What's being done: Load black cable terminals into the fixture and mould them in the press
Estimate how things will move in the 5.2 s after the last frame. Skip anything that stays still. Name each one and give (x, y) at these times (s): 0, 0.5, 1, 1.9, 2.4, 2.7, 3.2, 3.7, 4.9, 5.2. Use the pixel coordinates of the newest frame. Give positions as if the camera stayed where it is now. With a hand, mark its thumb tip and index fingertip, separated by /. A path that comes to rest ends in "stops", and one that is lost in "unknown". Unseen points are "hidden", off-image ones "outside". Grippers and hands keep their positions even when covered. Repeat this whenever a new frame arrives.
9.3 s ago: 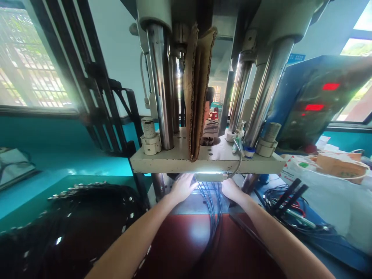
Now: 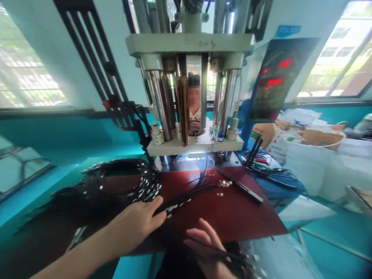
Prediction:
black cable bundle with bare metal terminals: (166, 207) (212, 208) (220, 192) (228, 193) (226, 191) (226, 192) (232, 199) (233, 196) (231, 191) (231, 191)
left hand: (150, 216)/(161, 215) (214, 223)/(213, 215) (220, 198)/(218, 204) (238, 198)/(238, 199) (236, 199)/(233, 196) (237, 197)/(232, 200) (240, 206)/(238, 212) (241, 204)/(240, 210) (239, 198)/(235, 202) (240, 196)/(234, 201)

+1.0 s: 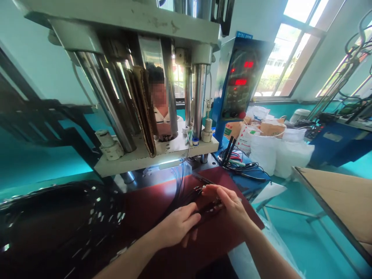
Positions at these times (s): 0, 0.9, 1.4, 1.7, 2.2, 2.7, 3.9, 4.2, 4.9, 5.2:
black cable bundle with bare metal terminals: (201, 211) (209, 205) (207, 205) (207, 205) (214, 211) (214, 207) (212, 201) (212, 202) (206, 199) (207, 201)
long metal fixture bar: (213, 181) (213, 181) (217, 192) (225, 196) (224, 192) (221, 192) stops
left hand: (200, 215)/(199, 222) (220, 207)/(219, 208) (218, 210)/(214, 206) (218, 207)/(213, 211) (222, 216)/(221, 222) (223, 212)/(222, 219) (221, 205)/(216, 210) (221, 204)/(215, 210) (217, 197)/(212, 205) (218, 207)/(217, 210)
right hand: (218, 187)/(207, 187) (215, 184)/(207, 181) (235, 207)/(231, 205) (230, 209)/(232, 212) (231, 201)/(224, 211) (227, 201)/(222, 211) (227, 202)/(220, 194) stops

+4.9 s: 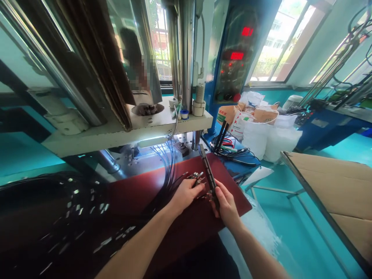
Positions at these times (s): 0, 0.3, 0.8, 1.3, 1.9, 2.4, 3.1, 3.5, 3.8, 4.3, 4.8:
long metal fixture bar: (210, 179) (210, 179) (209, 180) (207, 181) (208, 180) (207, 182) stops
left hand: (207, 184)/(202, 192) (208, 193)/(207, 196) (206, 188)/(203, 194) (203, 181)/(200, 182) (203, 182)/(203, 189) (202, 182)/(200, 190) (202, 176)/(197, 182) (199, 176)/(195, 182) (191, 168)/(192, 174) (195, 173)/(194, 179) (197, 173)/(193, 178)
right hand: (217, 186)/(211, 180) (217, 188)/(211, 181) (216, 188)/(210, 181) (213, 188)/(207, 180) (216, 188)/(210, 180) (213, 189)/(207, 181) (214, 190)/(207, 181) (210, 191)/(205, 182) (213, 189)/(207, 181) stops

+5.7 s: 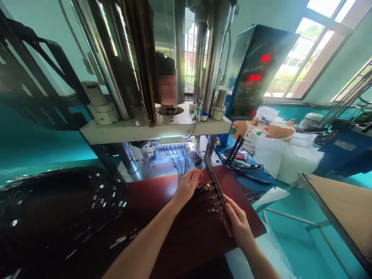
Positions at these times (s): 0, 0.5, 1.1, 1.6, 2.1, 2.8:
left hand: (200, 171)/(201, 178) (206, 178)/(202, 187) (208, 175)/(205, 175) (208, 175)/(210, 177) (212, 175)/(208, 175) (208, 183)/(204, 184)

